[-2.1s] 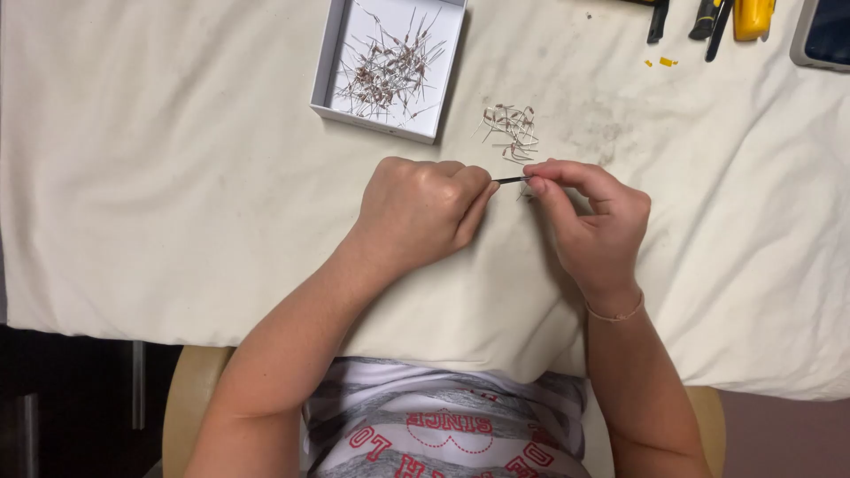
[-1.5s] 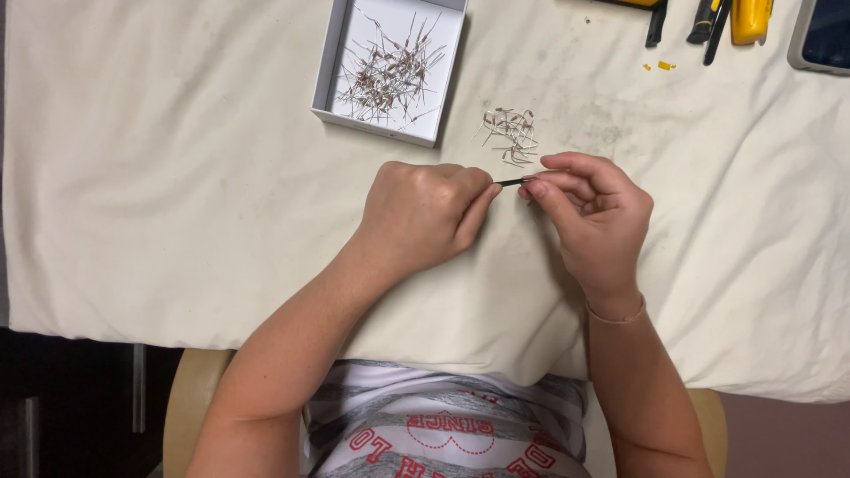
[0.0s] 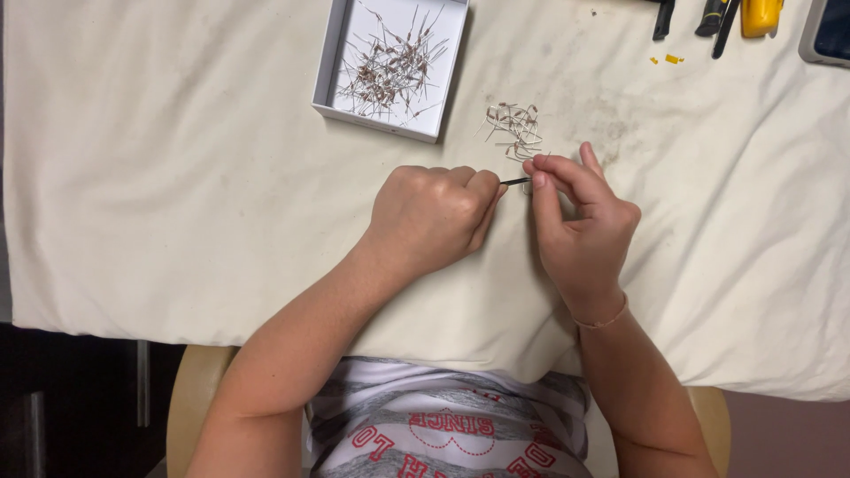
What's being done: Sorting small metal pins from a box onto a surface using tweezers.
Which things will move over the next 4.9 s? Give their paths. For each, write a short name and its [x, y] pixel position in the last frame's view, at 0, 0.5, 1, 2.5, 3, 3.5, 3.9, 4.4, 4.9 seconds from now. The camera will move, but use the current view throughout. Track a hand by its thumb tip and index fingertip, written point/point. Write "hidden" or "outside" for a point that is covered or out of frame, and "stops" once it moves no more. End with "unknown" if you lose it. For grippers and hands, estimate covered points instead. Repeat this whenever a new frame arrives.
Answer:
black tweezers: [506, 183] [506, 184] [504, 172] [474, 135] [490, 173] [488, 172] [466, 161] [499, 181] [536, 187]
small wire pin with bead: [530, 179] [533, 180] [548, 164] hidden hidden hidden hidden hidden hidden
small wire pin with bead: hidden hidden hidden [546, 189] [522, 193] [520, 191] [513, 185] [538, 195] [574, 159]
left hand: [493, 188]/[481, 194] [495, 186]/[484, 192] [495, 173]/[494, 186] [473, 145]/[481, 142] [523, 200]/[518, 176] [517, 194]/[518, 171] [509, 173]/[502, 154] [536, 200]/[532, 180] [524, 192]/[531, 187]
right hand: [540, 174]/[536, 162] [544, 173]/[532, 162] [551, 172]/[548, 152] [552, 189]/[551, 182] [530, 197]/[525, 195] [531, 195]/[532, 176] [521, 198]/[524, 178] [555, 181]/[549, 178] [607, 163]/[598, 162]

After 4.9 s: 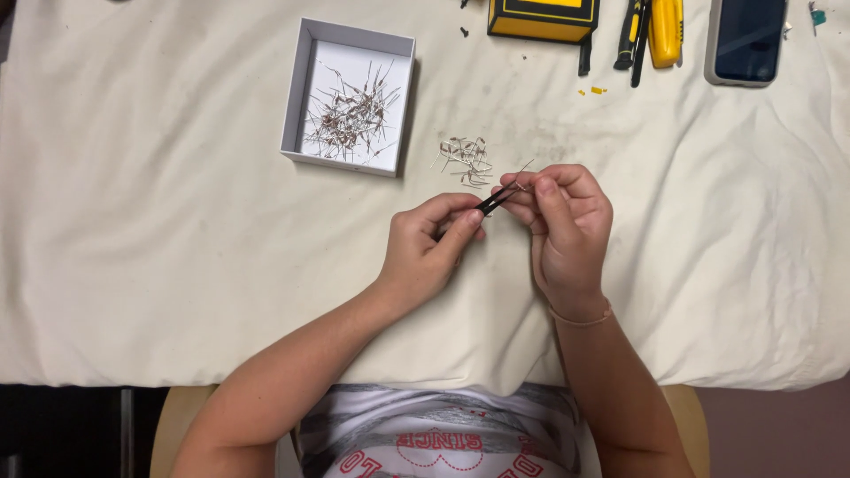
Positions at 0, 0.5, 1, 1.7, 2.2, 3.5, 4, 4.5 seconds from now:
black tweezers: [486, 206] [484, 210] [483, 209] [470, 210] [462, 202] [463, 200] [454, 190] [477, 212]
small wire pin with bead: [518, 178] [520, 184] [516, 186] [508, 199] [492, 192] [497, 188] [488, 177] [506, 203]
left hand: [475, 211]/[483, 206] [476, 211]/[487, 212] [474, 209]/[485, 217] [460, 205]/[470, 217] [451, 201]/[460, 213] [452, 199]/[458, 207] [443, 192]/[449, 196] [463, 214]/[463, 217]
right hand: [546, 179]/[540, 180] [548, 185]/[540, 184] [543, 187]/[534, 185] [514, 197]/[501, 205] [496, 198]/[495, 188] [492, 201]/[488, 202] [496, 204]/[486, 188] [509, 201]/[499, 196]

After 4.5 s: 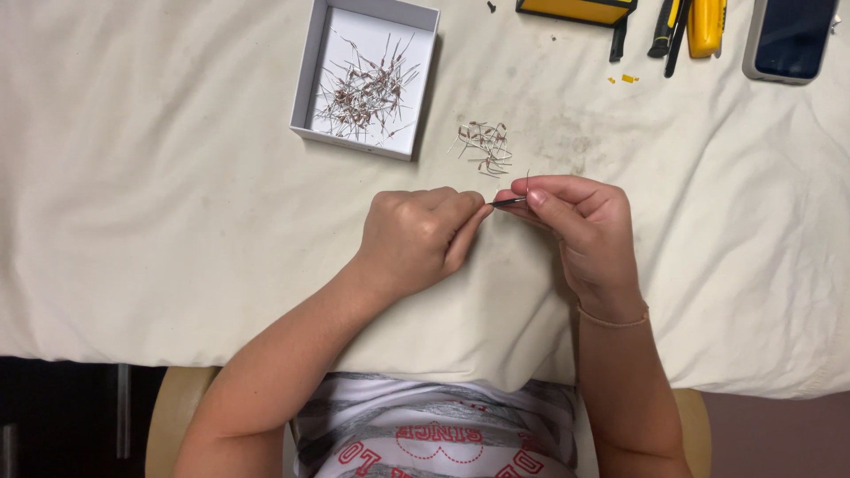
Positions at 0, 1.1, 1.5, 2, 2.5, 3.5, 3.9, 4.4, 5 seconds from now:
black tweezers: [497, 203] [494, 204] [493, 203] [493, 201] [474, 179] [354, 122] [479, 193] [480, 193] [487, 197]
small wire pin with bead: [527, 195] [523, 197] [522, 196] [529, 193] [513, 164] hidden hidden hidden hidden
small wire pin with bead: [503, 206] [503, 206] [503, 206] [503, 206] [503, 206] [504, 192] [528, 183] [531, 181] [527, 190]
left hand: [482, 205]/[481, 207] [480, 204]/[481, 209] [479, 204]/[480, 209] [481, 203]/[482, 207] [466, 180]/[472, 187] [381, 113]/[375, 106] [467, 195]/[478, 194] [471, 196]/[480, 200] [476, 195]/[485, 201]
right hand: [529, 193]/[518, 187] [529, 189]/[524, 177] [530, 191]/[526, 179] [531, 194]/[528, 168] [528, 193]/[528, 163] [517, 192]/[520, 185] [555, 175]/[552, 176] [559, 176]/[558, 177] [550, 184]/[550, 185]

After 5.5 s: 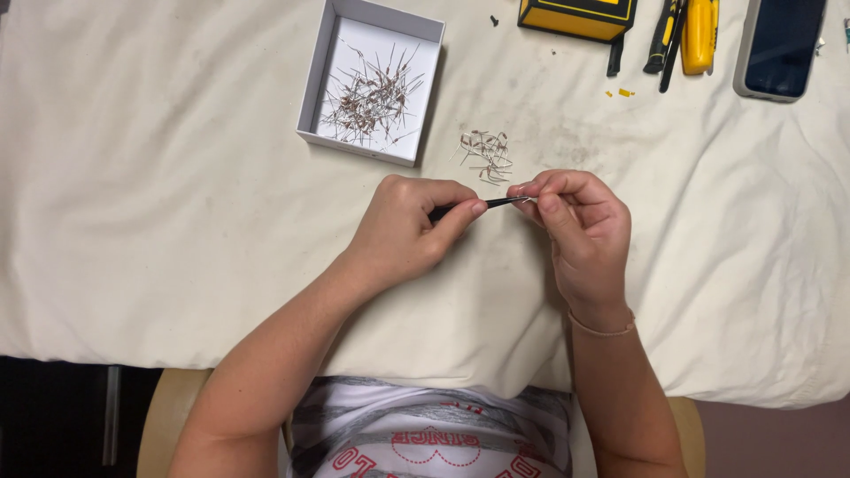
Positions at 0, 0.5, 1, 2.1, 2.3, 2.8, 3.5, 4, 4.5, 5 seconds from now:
black tweezers: [487, 204] [489, 215] [485, 207] [485, 224] [485, 218] [483, 210] [480, 196] [482, 199] [488, 207] [487, 210]
small wire pin with bead: [526, 199] [525, 213] [518, 203] [518, 226] [514, 216] [510, 207] [510, 187] [512, 191] [507, 203] [507, 207]
left hand: [476, 202]/[483, 211] [479, 210]/[487, 221] [472, 202]/[482, 213] [473, 218]/[484, 228] [470, 212]/[480, 220] [469, 207]/[474, 215] [466, 195]/[472, 208] [469, 197]/[475, 213] [473, 203]/[468, 209] [469, 207]/[465, 210]
right hand: [549, 193]/[548, 194] [525, 199]/[518, 194] [512, 204]/[510, 193] [517, 238]/[514, 228] [513, 228]/[515, 226] [504, 223]/[514, 222] [513, 195]/[511, 191] [520, 193]/[510, 196] [513, 198]/[503, 197] [507, 210]/[508, 218]

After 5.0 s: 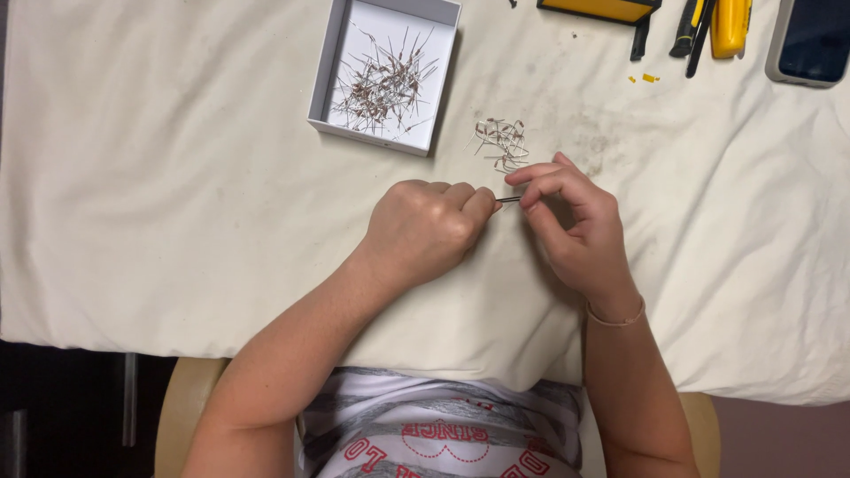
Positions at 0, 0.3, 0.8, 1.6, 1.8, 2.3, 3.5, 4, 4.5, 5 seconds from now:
black tweezers: [501, 200] [498, 191] [497, 192] [505, 217] [507, 219] [511, 232] [341, 104] [435, 134] [476, 176] [469, 167]
small wire pin with bead: [522, 198] [525, 186] [523, 187] [527, 220] [529, 222] [533, 234] hidden hidden hidden hidden
small wire pin with bead: hidden hidden hidden hidden hidden hidden [520, 162] [532, 157] [550, 182] [544, 168]
left hand: [483, 198]/[479, 201] [480, 189]/[476, 197] [483, 190]/[476, 198] [492, 212]/[486, 215] [495, 213]/[489, 218] [500, 225]/[495, 225] [350, 97]/[334, 126] [435, 142]/[430, 133] [470, 178]/[471, 174] [462, 169]/[463, 167]
right hand: [522, 200]/[523, 209] [510, 190]/[525, 181] [526, 184]/[526, 182] [530, 222]/[533, 215] [532, 226]/[536, 222] [535, 233]/[539, 239] [527, 158]/[525, 159] [540, 153]/[538, 156] [561, 176]/[554, 187] [550, 175]/[548, 177]

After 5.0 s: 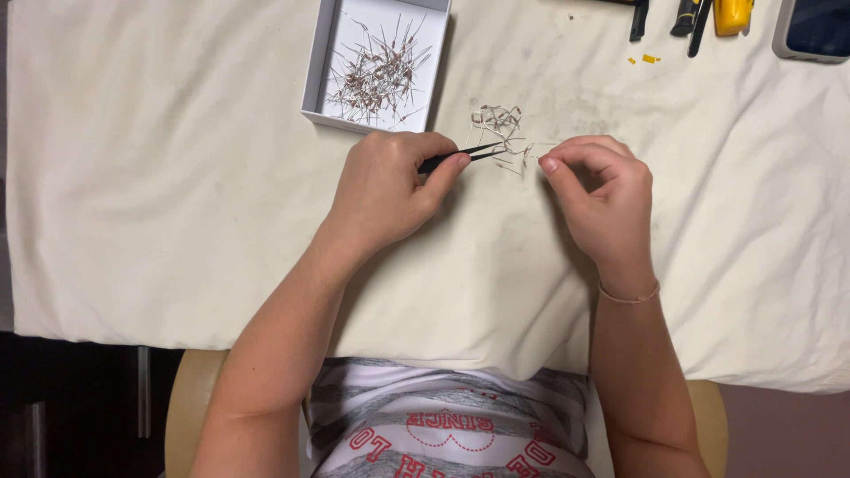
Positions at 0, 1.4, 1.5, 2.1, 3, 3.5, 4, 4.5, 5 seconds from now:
black tweezers: [465, 155] [489, 185] [490, 179] [490, 176] [497, 186] [494, 176] [377, 88] [448, 141] [483, 186]
small wire pin with bead: [542, 154] [525, 181] [526, 173] [522, 168] [512, 181] [516, 171] hidden hidden hidden
small wire pin with bead: hidden hidden hidden hidden hidden hidden [527, 193] [543, 172] [529, 187]
left hand: [457, 157]/[459, 155] [479, 185]/[484, 198] [481, 180]/[485, 194] [480, 173]/[483, 185] [483, 184]/[481, 187] [482, 175]/[479, 181] [371, 97]/[366, 96] [453, 147]/[457, 138] [475, 184]/[479, 189]
right hand: [548, 161]/[546, 163] [533, 172]/[528, 171] [531, 167]/[523, 161] [517, 175]/[511, 180] [521, 175]/[514, 162] [519, 178]/[524, 153] [535, 192]/[535, 185] [553, 166]/[549, 162] [539, 178]/[544, 158]

